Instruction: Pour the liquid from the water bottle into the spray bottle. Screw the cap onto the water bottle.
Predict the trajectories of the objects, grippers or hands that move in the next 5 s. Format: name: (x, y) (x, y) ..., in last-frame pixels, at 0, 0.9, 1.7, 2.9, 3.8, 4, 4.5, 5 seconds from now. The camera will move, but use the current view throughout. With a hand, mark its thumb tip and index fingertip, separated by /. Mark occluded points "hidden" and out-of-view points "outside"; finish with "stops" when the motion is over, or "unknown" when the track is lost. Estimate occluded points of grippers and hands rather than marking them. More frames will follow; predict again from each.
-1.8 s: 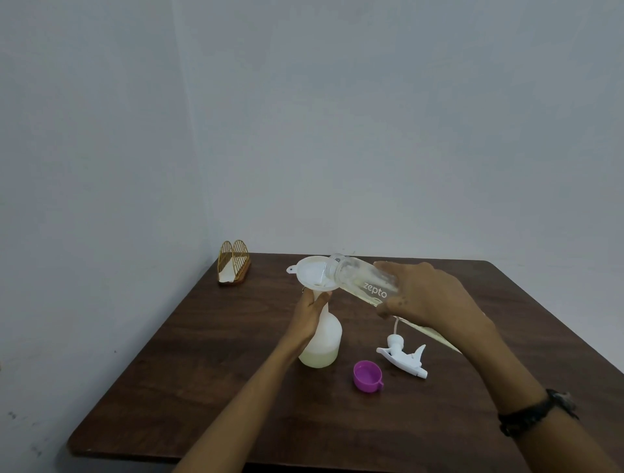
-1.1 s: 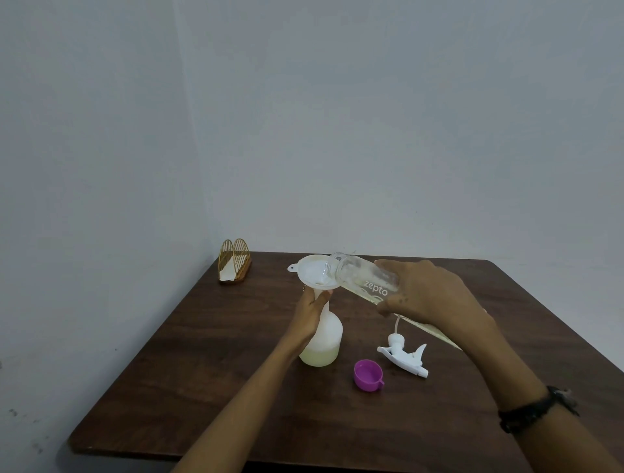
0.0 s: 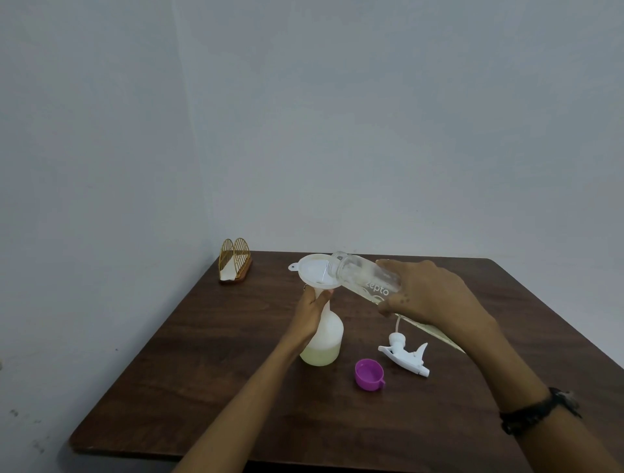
clear water bottle with white lettering: (396, 294) (383, 314) (349, 336) (331, 347) stops
purple bottle cap: (370, 375) (370, 375) hidden (366, 369) (332, 290) (332, 286) (330, 296) (329, 298)
left hand: (330, 284)/(328, 270) (330, 286)/(328, 276) (308, 329)/(304, 312) (342, 398)/(331, 357) stops
right hand: (375, 298)/(374, 261) (359, 321)/(383, 278) (324, 351)/(358, 303) (352, 371)/(359, 342) (323, 293)/(350, 281) (327, 290)/(342, 275) (314, 297)/(336, 283) (302, 306)/(347, 269)

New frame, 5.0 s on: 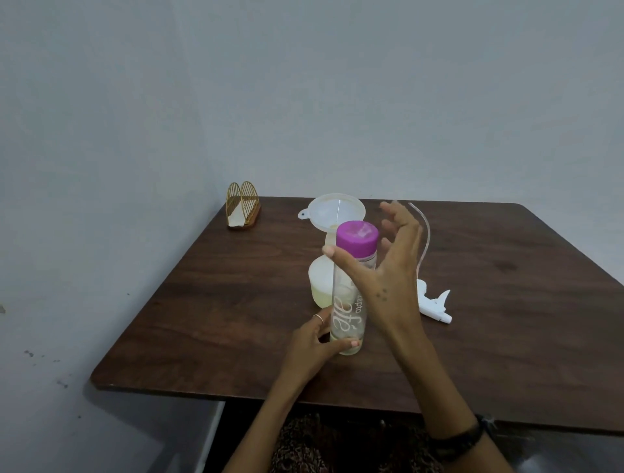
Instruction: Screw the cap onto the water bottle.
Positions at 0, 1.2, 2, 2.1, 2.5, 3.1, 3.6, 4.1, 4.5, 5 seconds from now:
clear water bottle with white lettering: (349, 298) (351, 298) (351, 298) (350, 298) (351, 298) (329, 304) (251, 273) (263, 214) (274, 189) (279, 185)
purple bottle cap: (357, 238) (356, 239) (356, 239) (355, 240) (359, 239) (331, 246) (240, 220) (257, 170) (270, 153) (276, 149)
left hand: (359, 345)/(349, 308) (358, 346)/(350, 308) (359, 345)/(347, 307) (358, 344)/(347, 307) (358, 344)/(348, 310) (338, 354)/(330, 315) (272, 318)/(253, 285) (269, 252)/(263, 236) (282, 223)/(274, 214) (283, 220)/(276, 205)
right hand: (321, 249)/(375, 207) (348, 252)/(379, 219) (353, 242)/(370, 211) (350, 242)/(358, 219) (336, 241)/(358, 222) (327, 336)/(338, 304) (256, 313)/(268, 290) (271, 251)/(271, 249) (281, 221)/(281, 223) (285, 218)/(286, 216)

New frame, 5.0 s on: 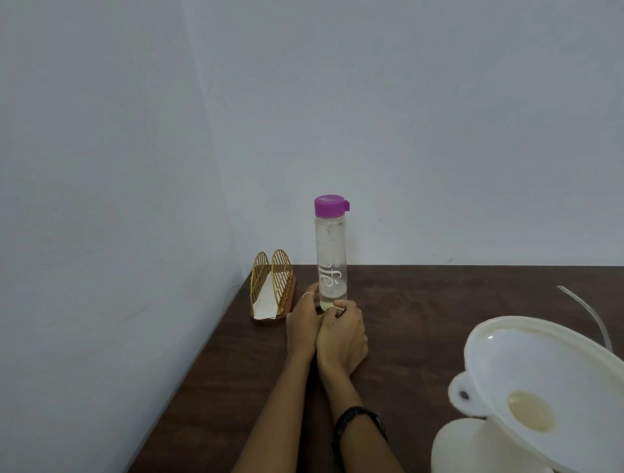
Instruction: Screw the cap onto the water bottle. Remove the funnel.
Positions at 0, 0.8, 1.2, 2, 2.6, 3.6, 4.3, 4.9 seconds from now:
white plastic funnel: (548, 392) (548, 392) (548, 392) (552, 386) outside (501, 295) (398, 298) (398, 295)
left hand: (334, 306)/(321, 282) outside/(351, 458) outside (563, 458)/(486, 387) (498, 363)/(462, 324) (473, 261)/(464, 218) (396, 324)/(382, 287) (384, 319)/(380, 301)
right hand: (341, 307)/(339, 302) (346, 461)/(336, 463) outside (596, 437)/(601, 400) outside (494, 254)/(471, 248) (394, 323)/(401, 266) (402, 319)/(410, 272)

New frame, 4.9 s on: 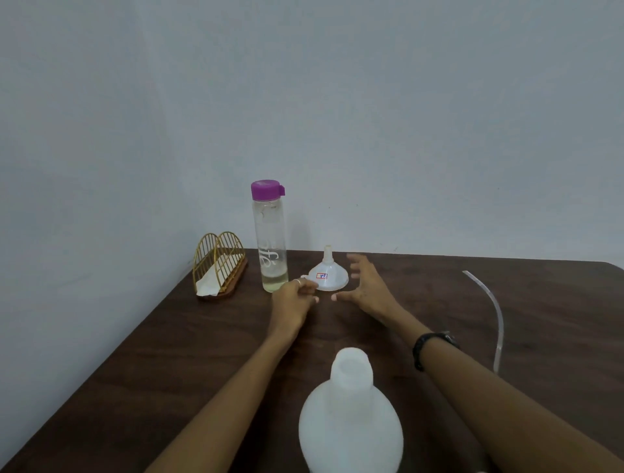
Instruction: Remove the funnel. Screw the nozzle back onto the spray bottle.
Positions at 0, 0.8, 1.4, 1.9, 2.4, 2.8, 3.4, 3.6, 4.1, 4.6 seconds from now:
left hand: (315, 298)/(314, 283) (325, 362)/(346, 335) (331, 349)/(343, 325) outside outside/(517, 432) (457, 445)/(381, 326) (415, 406)/(366, 355) (408, 402)/(357, 346) (390, 377)/(342, 337) (399, 381)/(344, 333)
right hand: (331, 299)/(345, 256) (418, 421)/(397, 391) (408, 398)/(379, 379) outside/(497, 456) outside/(557, 451) unknown

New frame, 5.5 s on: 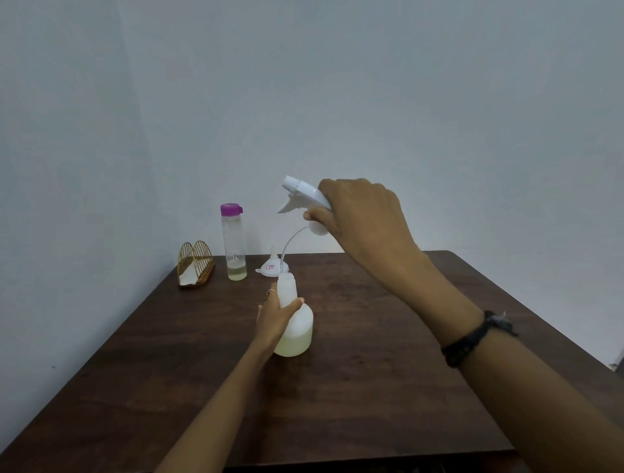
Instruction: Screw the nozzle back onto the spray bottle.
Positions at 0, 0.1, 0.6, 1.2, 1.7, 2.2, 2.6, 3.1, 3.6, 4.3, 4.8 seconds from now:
white spray nozzle with tube: (310, 199) (300, 197) (287, 227) (281, 255) (277, 252) (279, 260) (283, 265) (279, 265) (287, 260) (273, 254) (284, 256)
left hand: (304, 295)/(280, 283) (303, 294)/(277, 282) (304, 295)/(282, 282) (304, 296)/(289, 289) (303, 296)/(288, 293) (305, 296)/(290, 294) (302, 297)/(286, 301) (303, 296)/(287, 297) (301, 295)/(286, 292) (303, 296)/(288, 294) (302, 296)/(289, 297)
right hand: (304, 198)/(323, 198) (294, 199)/(315, 200) (285, 232)/(311, 237) (279, 262)/(302, 264) (275, 259)/(298, 258) (284, 272)/(294, 266) (292, 270)/(276, 266) (289, 272)/(277, 265) (280, 260)/(296, 257) (278, 274)/(289, 257) (272, 241)/(292, 274)

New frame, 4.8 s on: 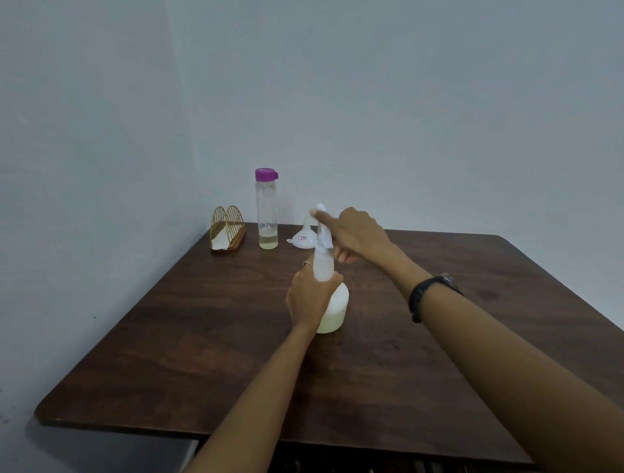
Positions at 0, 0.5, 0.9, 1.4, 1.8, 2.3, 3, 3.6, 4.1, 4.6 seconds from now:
white spray nozzle with tube: (324, 228) (325, 231) (334, 243) (333, 238) (327, 238) (325, 231) (327, 240) (328, 238) (338, 240) (327, 237)
right hand: (312, 211)/(331, 248) (334, 228)/(306, 217) (320, 225)/(327, 220) (343, 224)/(316, 231) (338, 237)/(318, 237) (327, 215)/(337, 213) (326, 224)/(347, 226) (319, 218)/(329, 236) (316, 233)/(345, 229) (337, 222)/(330, 227)

